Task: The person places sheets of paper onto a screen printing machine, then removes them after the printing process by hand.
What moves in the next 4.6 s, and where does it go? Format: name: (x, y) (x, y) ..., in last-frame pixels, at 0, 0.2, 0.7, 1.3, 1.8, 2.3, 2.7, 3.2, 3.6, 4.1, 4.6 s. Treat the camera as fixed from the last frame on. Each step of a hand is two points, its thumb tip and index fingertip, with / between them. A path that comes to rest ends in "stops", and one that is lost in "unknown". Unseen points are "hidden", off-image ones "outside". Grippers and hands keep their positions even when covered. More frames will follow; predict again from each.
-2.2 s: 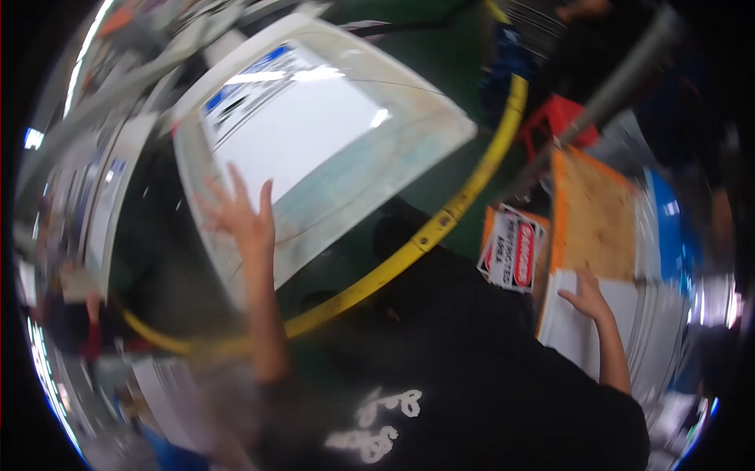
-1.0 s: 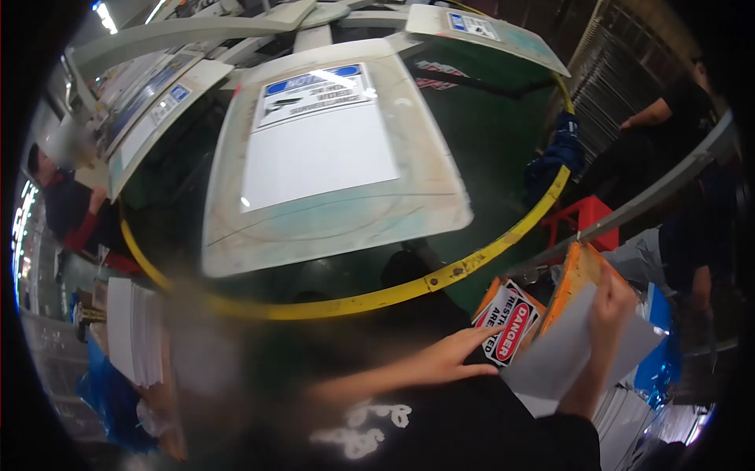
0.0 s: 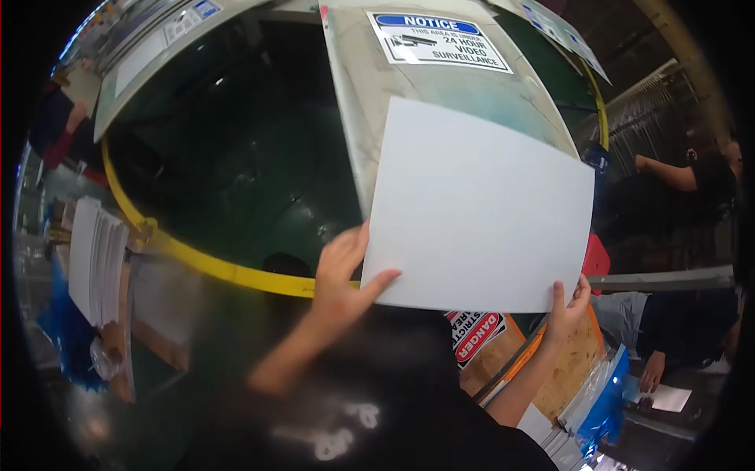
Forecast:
white glossy sheet: (478, 212) (444, 167) (385, 98) (384, 110) stops
white glossy sheet: hidden hidden hidden hidden hidden hidden (503, 435) (503, 435) (507, 431) (519, 409) (464, 306)
left hand: (391, 272)/(370, 223) (354, 231)/(336, 175) (301, 149)/(286, 113) (303, 151)/(290, 117) (302, 153)/(289, 117) (302, 149)/(291, 123) (375, 309)/(398, 281) (424, 366)/(446, 347) (428, 382)/(453, 350) (451, 407)/(474, 360) (385, 364)/(399, 349)
right hand: (557, 280)/(577, 271) (537, 230)/(555, 216) (456, 133)/(495, 122) (453, 141)/(488, 129) (451, 141)/(485, 131) (456, 173)/(463, 156) (513, 381)/(533, 373) (510, 399)/(525, 391) (554, 397)/(547, 402) (561, 333)/(588, 297) (522, 144)/(508, 131)

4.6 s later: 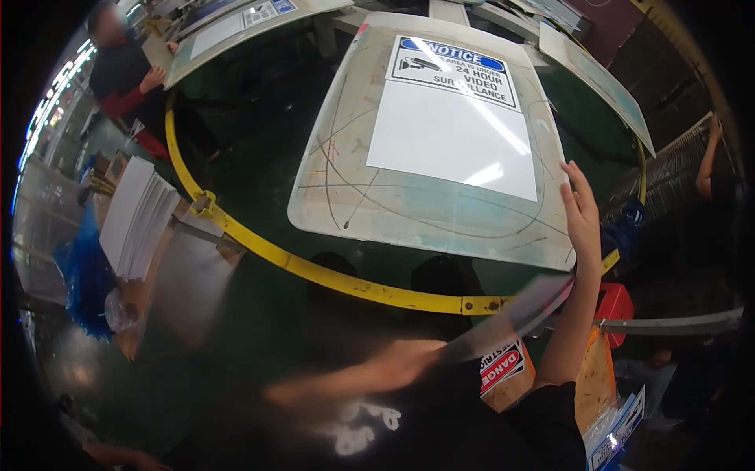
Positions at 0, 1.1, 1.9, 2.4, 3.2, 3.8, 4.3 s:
white glossy sheet: (507, 320) (497, 203) (466, 137) (454, 133) (455, 139) stops
left hand: (432, 361)/(446, 350) (405, 233)/(396, 198) (398, 170)/(384, 124) (387, 165)/(374, 123) (385, 164)/(373, 123) (384, 163)/(374, 128) (439, 238)/(447, 209)
right hand: (574, 183)/(563, 172) (560, 293)/(574, 284) (529, 189)/(561, 176) (511, 169)/(545, 157) (507, 173)/(542, 161) (513, 175)/(527, 167) (540, 414)/(557, 408)

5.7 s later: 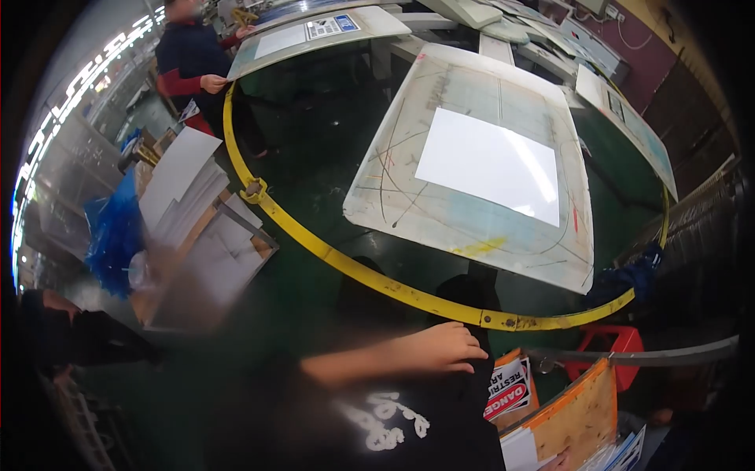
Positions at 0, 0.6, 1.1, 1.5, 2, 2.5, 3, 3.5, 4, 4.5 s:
white glossy sheet: (525, 453) (588, 391) (584, 308) (544, 252) (501, 150) (485, 151) (484, 155) (487, 156) (487, 156) (494, 158)
left hand: (470, 374)/(483, 357) (519, 397)/(536, 386) (492, 321)/(501, 317) (463, 269)/(463, 250) (443, 174)/(440, 138) (429, 180)/(425, 145) (428, 180)/(424, 147) (428, 180)/(429, 149) (428, 180)/(428, 149) (426, 169)/(428, 149)
right hand: (563, 451)/(565, 453) (650, 352)/(638, 348) (618, 377)/(637, 367) (594, 329)/(609, 324) (565, 202)/(586, 198) (545, 194)/(570, 185) (539, 197)/(565, 187) (539, 201)/(566, 191) stops

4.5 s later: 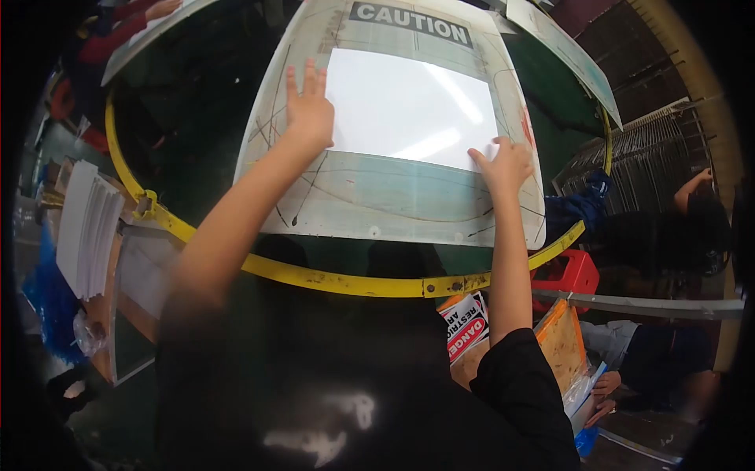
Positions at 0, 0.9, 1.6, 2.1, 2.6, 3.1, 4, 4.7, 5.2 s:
white glossy sheet: (410, 108) (444, 126) (444, 126) (444, 126) (444, 126) (444, 126) hidden hidden hidden
white glossy sheet: hidden (503, 435) (503, 435) (499, 435) (550, 403) (530, 244) (411, 103) (408, 106) (405, 109)
left hand: (322, 134)/(321, 106) (440, 375)/(459, 374) (439, 377)/(454, 374) (437, 372)/(450, 368) (488, 425)/(510, 387) (411, 297)/(415, 272) (333, 139)/(321, 100) (331, 141)/(319, 101) (330, 134)/(322, 94)
right hand: (478, 152)/(504, 139) (487, 406)/(511, 395) (492, 404)/(513, 397) (522, 406)/(522, 408) (603, 350)/(594, 364) (589, 306)/(608, 303) (486, 148)/(516, 131) (478, 150)/(508, 133) (477, 153)/(501, 140)

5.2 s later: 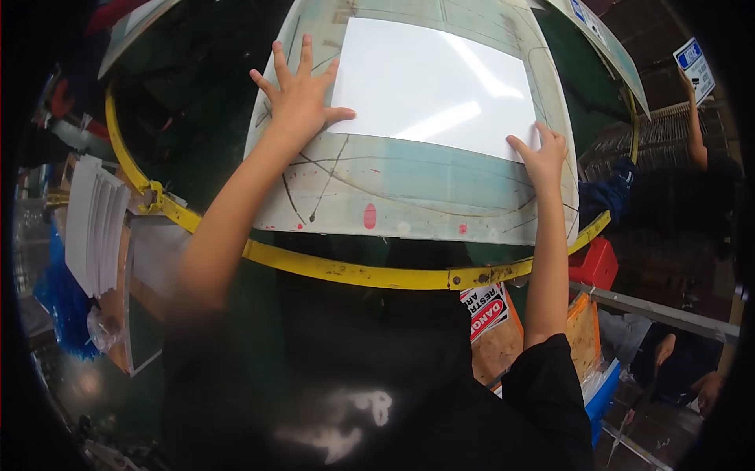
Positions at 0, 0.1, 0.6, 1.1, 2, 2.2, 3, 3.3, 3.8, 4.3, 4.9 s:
white glossy sheet: (434, 86) (433, 85) (451, 92) (451, 92) (451, 92) (451, 92) (451, 92) (451, 92) hidden hidden hidden
white glossy sheet: hidden hidden hidden (503, 434) (503, 434) (503, 434) (503, 435) (506, 436) (602, 374) (511, 180) (450, 92)
left hand: (349, 114)/(338, 69) (348, 117)/(339, 74) (379, 128)/(383, 86) (484, 381)/(510, 357) unknown
right hand: (514, 138)/(539, 126) (514, 141)/(532, 131) (574, 275)/(590, 258) (511, 394)/(526, 391) (520, 400)/(529, 395) (517, 399)/(525, 397) (523, 396)/(531, 397) (555, 390)/(546, 395) (675, 322)/(666, 315) (579, 242)/(595, 242) (529, 148)/(564, 141)

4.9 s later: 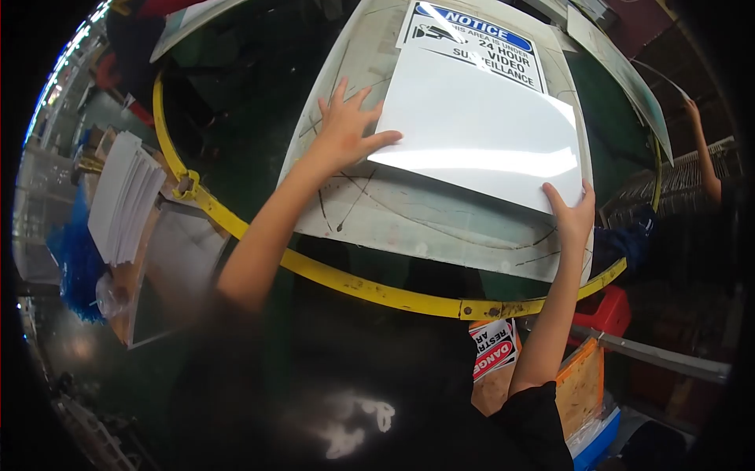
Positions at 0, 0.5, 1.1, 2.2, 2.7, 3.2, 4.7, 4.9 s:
white glossy sheet: hidden hidden hidden hidden (508, 460) (502, 465) (533, 165) (492, 112)
left hand: (397, 140)/(381, 109) (392, 134)/(377, 102) (390, 133)/(379, 105) (398, 137)/(388, 115) (520, 383)/(542, 373) (503, 409)/(518, 400) (449, 184)/(436, 143) (407, 141)/(394, 100)
right hand: (548, 186)/(582, 182) (532, 167)/(572, 163) (529, 171)/(570, 165) (557, 278)/(567, 268) (502, 429)/(522, 423) (539, 439)/(532, 444) (600, 236)/(620, 229) (568, 179)/(597, 176)

